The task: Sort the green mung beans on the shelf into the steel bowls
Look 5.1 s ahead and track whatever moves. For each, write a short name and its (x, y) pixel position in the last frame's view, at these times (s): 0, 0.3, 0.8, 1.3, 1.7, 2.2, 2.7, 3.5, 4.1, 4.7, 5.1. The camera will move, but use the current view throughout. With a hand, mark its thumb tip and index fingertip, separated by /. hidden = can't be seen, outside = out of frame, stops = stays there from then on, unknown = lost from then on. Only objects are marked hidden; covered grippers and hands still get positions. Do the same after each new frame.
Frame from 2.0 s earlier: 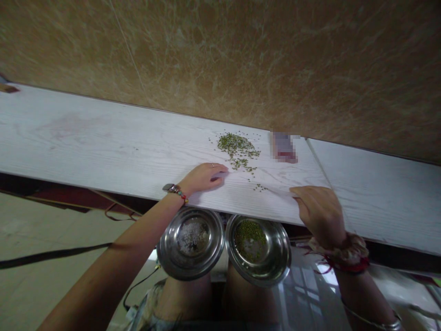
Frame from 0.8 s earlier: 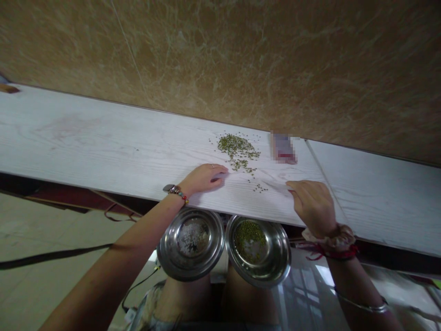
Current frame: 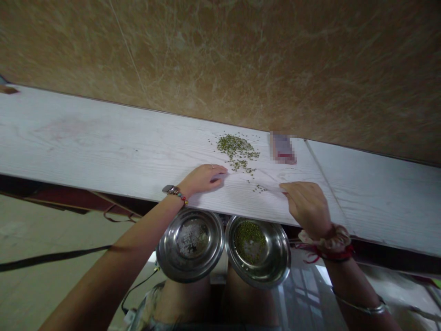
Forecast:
small translucent plastic scraper: (271, 188) (269, 187) (272, 184) (271, 181) (270, 179) (266, 177) (272, 176) (263, 182) (267, 180) (267, 178) (263, 185)
right hand: (288, 190)/(277, 190) (287, 190)/(273, 187) (288, 188)/(276, 185) (287, 184)/(277, 182) (286, 181)/(277, 181) (279, 181)/(271, 180) (285, 178)/(277, 176) (279, 182)/(268, 181) (282, 183)/(272, 182) (282, 182)/(272, 180) (281, 187)/(268, 187)

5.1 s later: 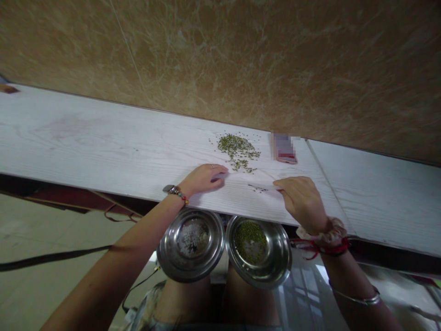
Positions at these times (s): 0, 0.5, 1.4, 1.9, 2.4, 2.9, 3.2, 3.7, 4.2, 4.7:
small translucent plastic scraper: (264, 185) (269, 194) (265, 204) (258, 223) (272, 196) (270, 170) (263, 171) (261, 183) (271, 199) (275, 196)
small cluster of green mung beans: (259, 188) (260, 193) (261, 202) hidden hidden hidden hidden hidden hidden hidden
right hand: (281, 187)/(268, 187) (284, 191)/(274, 194) (282, 206)/(270, 204) (279, 230)/(264, 225) (287, 200)/(276, 197) (282, 171)/(273, 169) (273, 169)/(264, 169) (280, 185)/(266, 184) (291, 205)/(276, 203) (293, 199)/(282, 197)

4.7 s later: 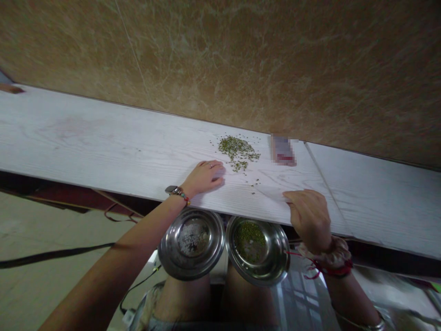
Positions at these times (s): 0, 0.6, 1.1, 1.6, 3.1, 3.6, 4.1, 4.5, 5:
small translucent plastic scraper: (274, 196) (277, 203) (269, 204) (274, 204) (269, 193) (274, 195) (279, 200) (279, 205) (277, 203)
right hand: (291, 199)/(280, 197) (297, 208)/(284, 205) (293, 213)/(276, 211) (296, 214)/(281, 209) (289, 199)/(274, 196) (292, 201)/(280, 197) (297, 207)/(285, 203) (302, 214)/(288, 210) (298, 208)/(285, 206)

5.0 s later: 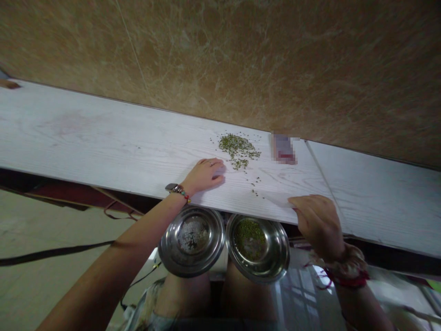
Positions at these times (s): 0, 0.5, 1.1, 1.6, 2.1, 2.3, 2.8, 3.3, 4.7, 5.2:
small translucent plastic scraper: (278, 201) (280, 185) (268, 187) (274, 199) (276, 195) (275, 199) (275, 200) (272, 196) (281, 195) (281, 195)
right hand: (299, 206)/(286, 204) (293, 191)/(284, 186) (286, 190)/(274, 189) (295, 207)/(278, 203) (293, 201)/(281, 194) (296, 206)/(280, 201) (296, 206)/(281, 203) (293, 202)/(278, 198) (297, 200)/(286, 196) (299, 201)/(288, 197)

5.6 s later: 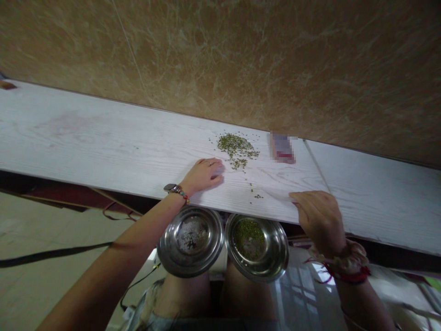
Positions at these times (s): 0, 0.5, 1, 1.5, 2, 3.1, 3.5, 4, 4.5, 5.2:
small translucent plastic scraper: (278, 195) (279, 196) (276, 196) (277, 199) (285, 201) (282, 200) (270, 201) (271, 199) (268, 197) (268, 197)
right hand: (297, 201)/(283, 196) (296, 202)/(284, 197) (293, 200)/(282, 198) (298, 205)/(283, 202) (304, 207)/(294, 205) (298, 207)/(287, 202) (293, 211)/(276, 207) (290, 206)/(274, 199) (286, 204)/(272, 197) (287, 203)/(274, 200)

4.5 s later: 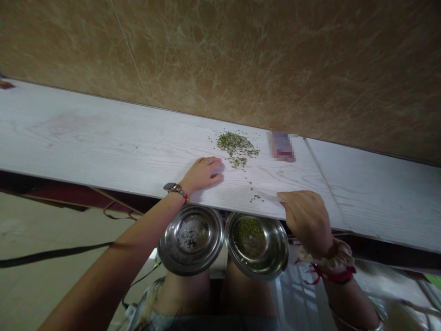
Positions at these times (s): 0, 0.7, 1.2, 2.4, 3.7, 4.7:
right hand: (286, 202)/(271, 195) (286, 201)/(274, 199) (287, 204)/(274, 202) (283, 189)/(272, 189) (283, 195)/(270, 192) (289, 205)/(273, 204)

